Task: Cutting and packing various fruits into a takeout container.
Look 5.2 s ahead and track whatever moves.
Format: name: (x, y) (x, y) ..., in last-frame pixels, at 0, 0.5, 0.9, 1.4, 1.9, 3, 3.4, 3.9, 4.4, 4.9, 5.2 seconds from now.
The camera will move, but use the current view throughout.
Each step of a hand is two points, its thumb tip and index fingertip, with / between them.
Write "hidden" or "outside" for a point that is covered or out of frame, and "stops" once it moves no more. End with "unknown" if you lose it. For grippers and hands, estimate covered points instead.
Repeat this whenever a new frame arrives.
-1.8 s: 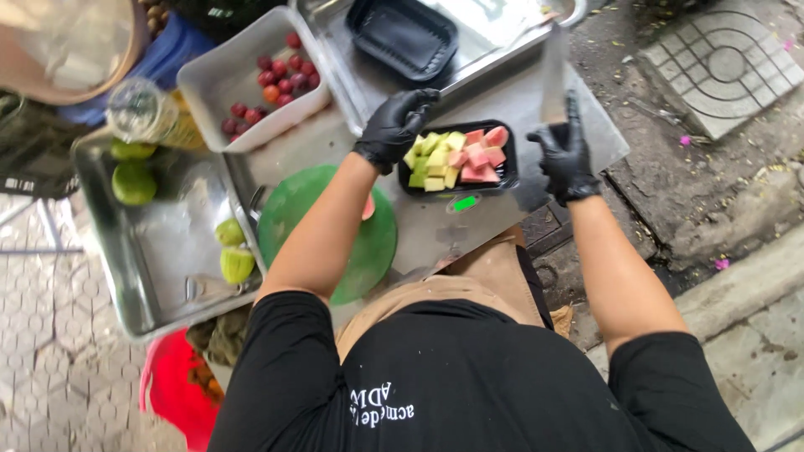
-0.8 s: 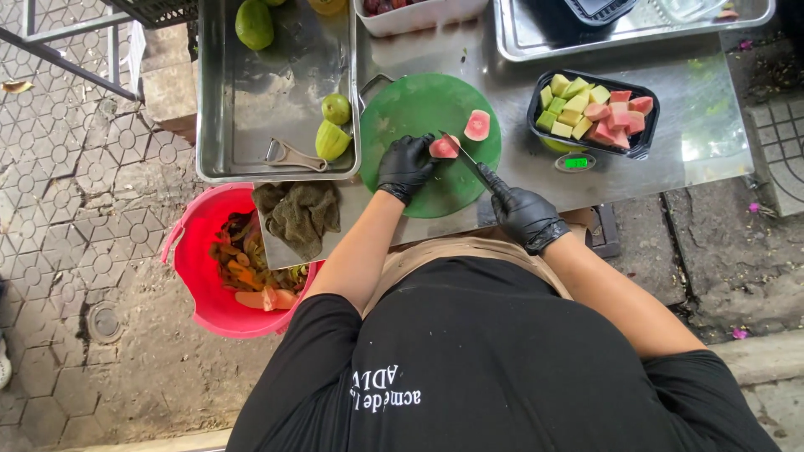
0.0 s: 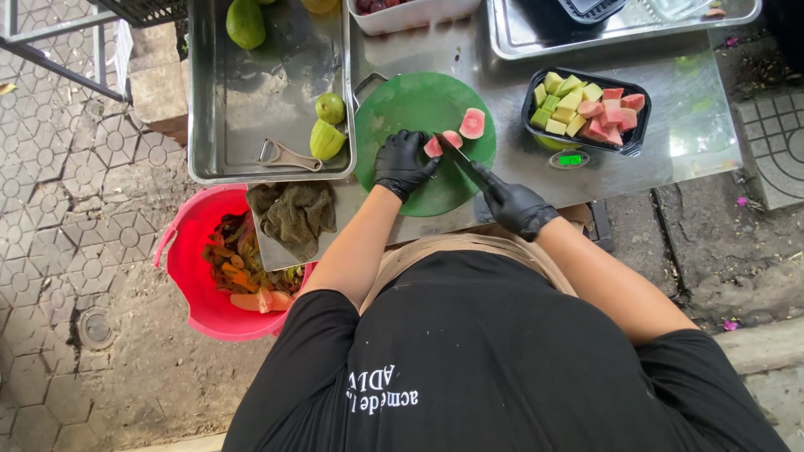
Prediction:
kitchen knife with black handle: (467, 166) (587, 188) (649, 211) (686, 188) (676, 99) (686, 61) (714, 87) (717, 98) (698, 90) (733, 115) (723, 141)
pink guava wedge: (441, 144) (451, 129) (596, 77) (614, 95) hidden hidden hidden hidden hidden hidden hidden
left hand: (439, 162)/(426, 136) (453, 132)/(454, 122) (595, 84)/(592, 77) (626, 90)/(629, 89) (600, 83)/(607, 77) (621, 100)/(623, 88) (647, 99)/(672, 71) (626, 80)/(645, 65) (618, 99)/(634, 93) (588, 57)/(600, 45) (475, 106)/(479, 87)
right hand: (490, 199)/(475, 165) (584, 222)/(601, 181) (640, 238)/(661, 209) (674, 213)/(702, 181) (657, 135)/(696, 97) (663, 103)/(717, 56) (677, 123)/(742, 85) (680, 134)/(744, 98) (663, 124)/(726, 88) (692, 145)/(761, 117) (687, 173)/(751, 147)

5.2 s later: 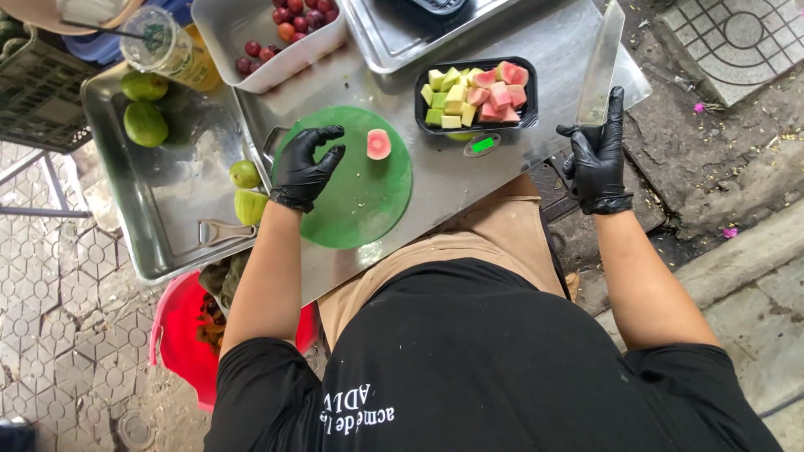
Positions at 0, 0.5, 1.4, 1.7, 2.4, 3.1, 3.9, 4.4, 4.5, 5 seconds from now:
kitchen knife with black handle: (594, 98) (492, 173) (456, 198) (441, 197) (409, 204) (431, 201) (364, 222) (351, 200) (352, 204) (430, 141)
round pink guava piece: (378, 144) (378, 144) (263, 178) (193, 209) (215, 221) stops
peeled green mango: (250, 206) (250, 206) (250, 206) (250, 206) (258, 221) (226, 198) (288, 200) (297, 179) (295, 195) (400, 128)
left hand: (343, 150)/(341, 131) (374, 187)/(345, 146) (266, 185)/(253, 157) (204, 213)/(184, 191) (265, 235)/(242, 207) (190, 215)/(205, 182) (309, 229)/(257, 179) (291, 195)/(267, 154) (285, 214)/(267, 154) (400, 120)/(387, 93)
right hand: (575, 137)/(621, 96) (500, 205)/(515, 152) (470, 233)/(474, 183) (456, 233)/(457, 181) (430, 238)/(421, 192) (450, 239)/(442, 197) (401, 244)/(389, 234) (378, 228)/(372, 221) (384, 233)/(372, 223) (443, 174)/(443, 170)

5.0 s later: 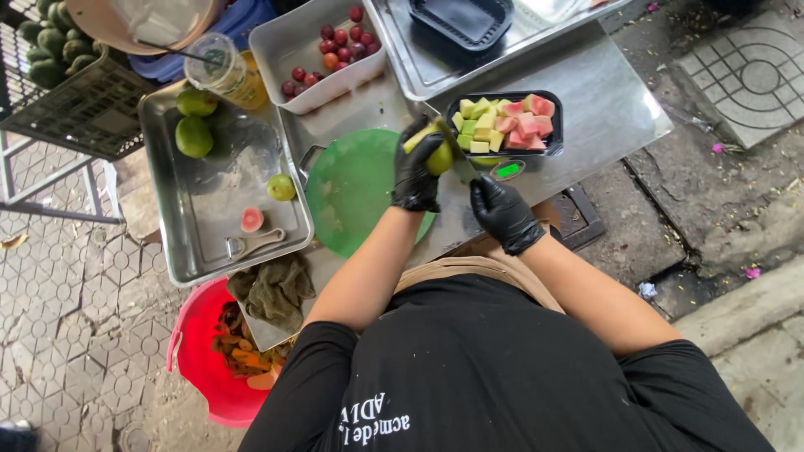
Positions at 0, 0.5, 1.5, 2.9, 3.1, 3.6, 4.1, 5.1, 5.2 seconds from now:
kitchen knife with black handle: (461, 161) (520, 137) (465, 157) (523, 146) (515, 163) (488, 163) (480, 155) (499, 147) (496, 143)
peeled green mango: (431, 149) (465, 126) (428, 139) (463, 134) (455, 133) (439, 132) (449, 138) (478, 129) (475, 125)
left hand: (436, 140)/(424, 116) (465, 107)/(460, 96) (449, 138)/(428, 102) (470, 127)/(460, 104) (477, 148)/(457, 102) (472, 138)/(448, 103) (457, 127)/(465, 96) (485, 120)/(488, 104) (483, 117)/(487, 100)
right hand: (472, 192)/(472, 188) (524, 156)/(517, 159) (479, 194)/(477, 190) (537, 176)/(531, 173) (539, 201)/(535, 196) (501, 198)/(494, 194) (487, 190)/(482, 191) (505, 172)/(504, 169) (503, 170)/(504, 165)

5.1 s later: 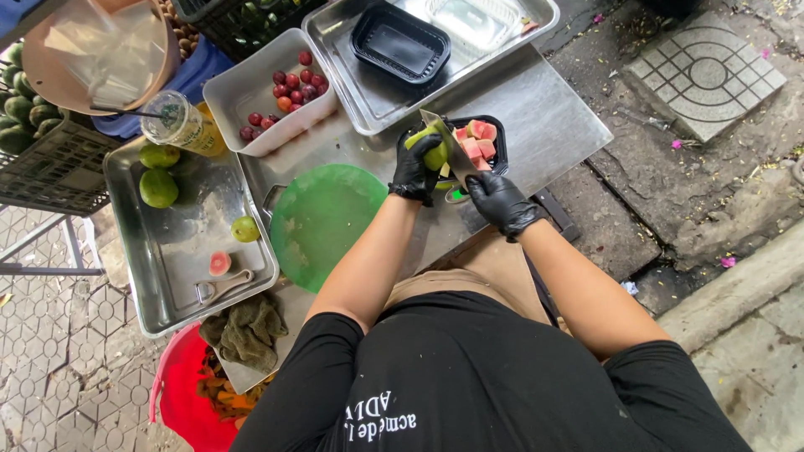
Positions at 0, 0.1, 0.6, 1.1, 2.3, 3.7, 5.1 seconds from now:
kitchen knife with black handle: (459, 161) (454, 158) (464, 156) (454, 172) (479, 153) (451, 175) (447, 168)
peeled green mango: (428, 148) (425, 145) (429, 146) (425, 152) (416, 161) (403, 150) (421, 157)
left hand: (437, 139)/(438, 122) (435, 135)/(437, 119) (440, 139)/(435, 125) (433, 138)/(425, 129) (433, 155)/(422, 134) (415, 149)/(400, 111) (423, 136)/(422, 123)
right hand: (466, 185)/(466, 181) (463, 183)/(465, 178) (469, 177)/(471, 178) (458, 185)/(461, 184) (483, 166)/(479, 173) (478, 212)/(463, 170) (464, 197)/(450, 161)

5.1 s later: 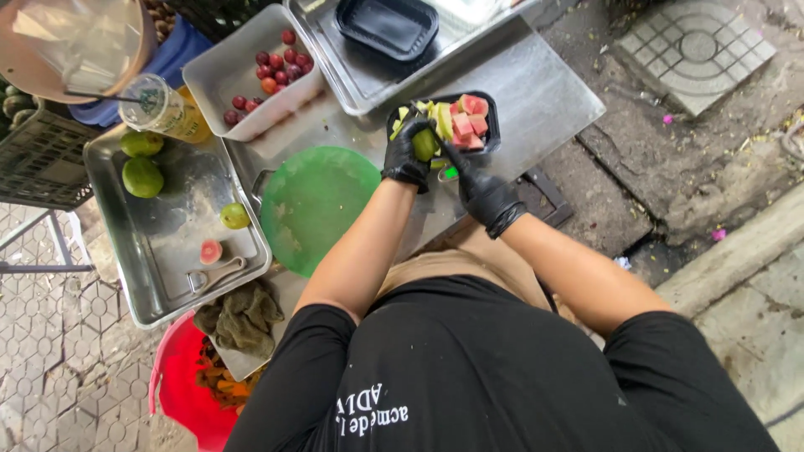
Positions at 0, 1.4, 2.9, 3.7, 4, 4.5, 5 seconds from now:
kitchen knife with black handle: (446, 151) (459, 129) (440, 138) (456, 147) (449, 160) stops
peeled green mango: (420, 141) (393, 123) (417, 137) (399, 133) (396, 137) (392, 133) (399, 141)
left hand: (422, 119)/(421, 105) (396, 104)/(399, 88) (428, 126)/(425, 111) (397, 114)/(403, 103) (413, 135)/(409, 103) (423, 136)/(408, 102) (412, 122)/(410, 108)
right hand: (464, 180)/(449, 143) (482, 168)/(477, 113) (458, 175)/(446, 136) (470, 175)/(466, 132) (474, 191)/(457, 147) (479, 197)/(460, 156) (470, 198)/(449, 152)

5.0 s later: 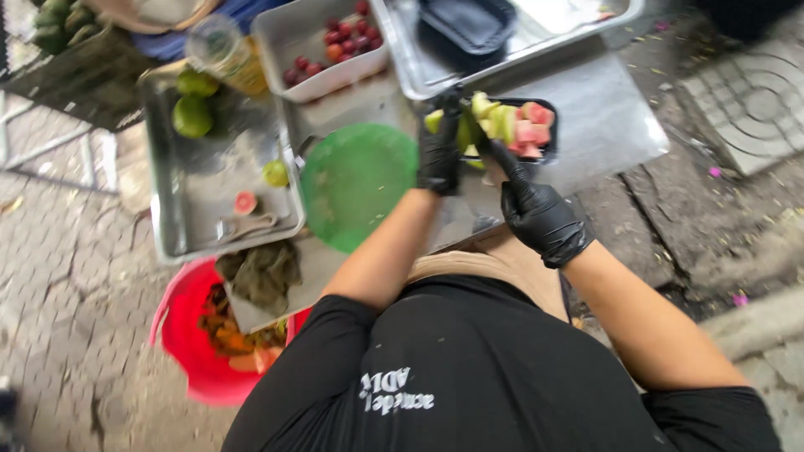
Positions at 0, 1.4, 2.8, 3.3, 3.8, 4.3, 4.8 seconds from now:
kitchen knife with black handle: (487, 153) (525, 146) (575, 119) stops
peeled green mango: (448, 126) (470, 124) hidden (338, 171) stops
left hand: (460, 110)/(460, 95) (484, 112)/(474, 95) (447, 94)/(456, 86) (472, 128)/(464, 107) (458, 143)/(459, 132) (468, 133)/(469, 95) (462, 156)/(462, 123)
right hand: (506, 196)/(497, 146) (529, 172)/(536, 130) (494, 142)/(489, 95) (510, 123)/(509, 90) (523, 123)/(523, 92) (508, 130)/(511, 97) (499, 135)/(508, 101)

